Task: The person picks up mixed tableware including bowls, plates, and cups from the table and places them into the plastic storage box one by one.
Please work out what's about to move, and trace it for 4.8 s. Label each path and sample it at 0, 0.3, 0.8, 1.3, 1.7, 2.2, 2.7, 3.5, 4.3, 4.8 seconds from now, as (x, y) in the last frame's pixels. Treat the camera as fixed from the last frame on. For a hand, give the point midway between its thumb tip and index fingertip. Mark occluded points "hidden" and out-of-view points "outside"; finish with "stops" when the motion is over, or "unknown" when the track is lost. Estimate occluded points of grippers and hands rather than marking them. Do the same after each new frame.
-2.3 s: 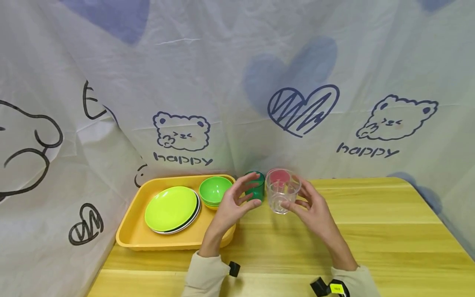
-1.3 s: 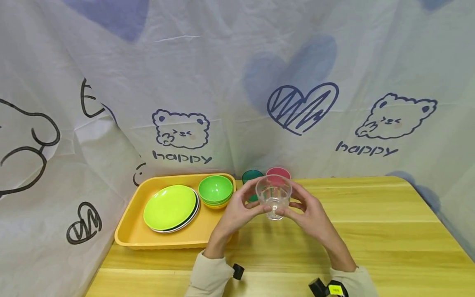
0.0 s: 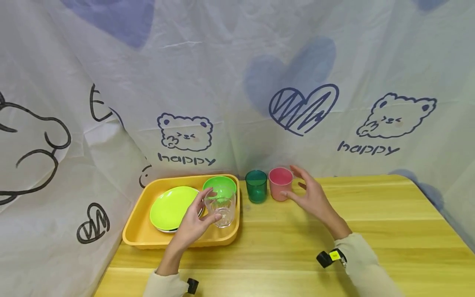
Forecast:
clear plastic cup: (221, 208) (221, 210) (222, 213) (223, 213) (220, 212) (231, 216) stops
pink plastic cup: (281, 184) (281, 184) (281, 184) (281, 182) (281, 182) (292, 182) (297, 186) (290, 191) (284, 196) (282, 198)
left hand: (218, 198) (214, 205) (214, 210) (214, 211) (213, 211) (207, 194) (219, 190) (243, 188) (266, 187) (272, 190)
right hand: (282, 177) (283, 176) (280, 176) (278, 178) (279, 178) (289, 178) (293, 182) (288, 186) (283, 192) (282, 195)

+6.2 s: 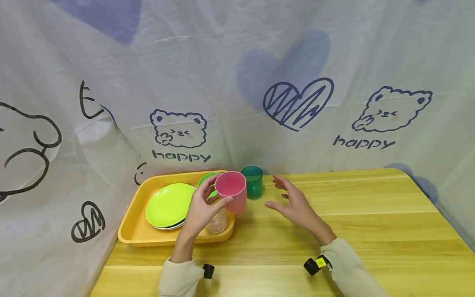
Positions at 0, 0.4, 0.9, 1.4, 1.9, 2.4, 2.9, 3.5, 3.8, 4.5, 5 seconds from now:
pink plastic cup: (232, 192) (213, 191) (211, 201) stops
translucent dark green cup: (252, 181) (252, 181) (252, 181) (253, 181) (256, 182) (270, 181) (284, 181) (292, 182) (294, 183) (290, 187) (286, 188)
left hand: (225, 184) (206, 184) (204, 194) (207, 197) (207, 196) (211, 183) (220, 177) (247, 174) (260, 175) (281, 182) (279, 182)
right hand: (266, 187) (263, 182) (258, 179) (253, 179) (255, 178) (268, 177) (281, 178) (289, 179) (291, 181) (290, 187) (285, 189)

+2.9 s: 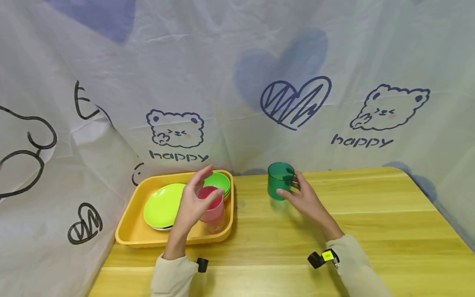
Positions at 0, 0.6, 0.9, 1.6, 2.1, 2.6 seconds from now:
translucent dark green cup: (281, 181) (289, 182) (290, 183) (287, 188) (282, 189) (248, 183)
left hand: (218, 177) (245, 174) (257, 175) (279, 181) (277, 182) (248, 173)
right hand: (279, 177) (287, 179) (289, 180) (288, 187) (283, 188) (283, 190)

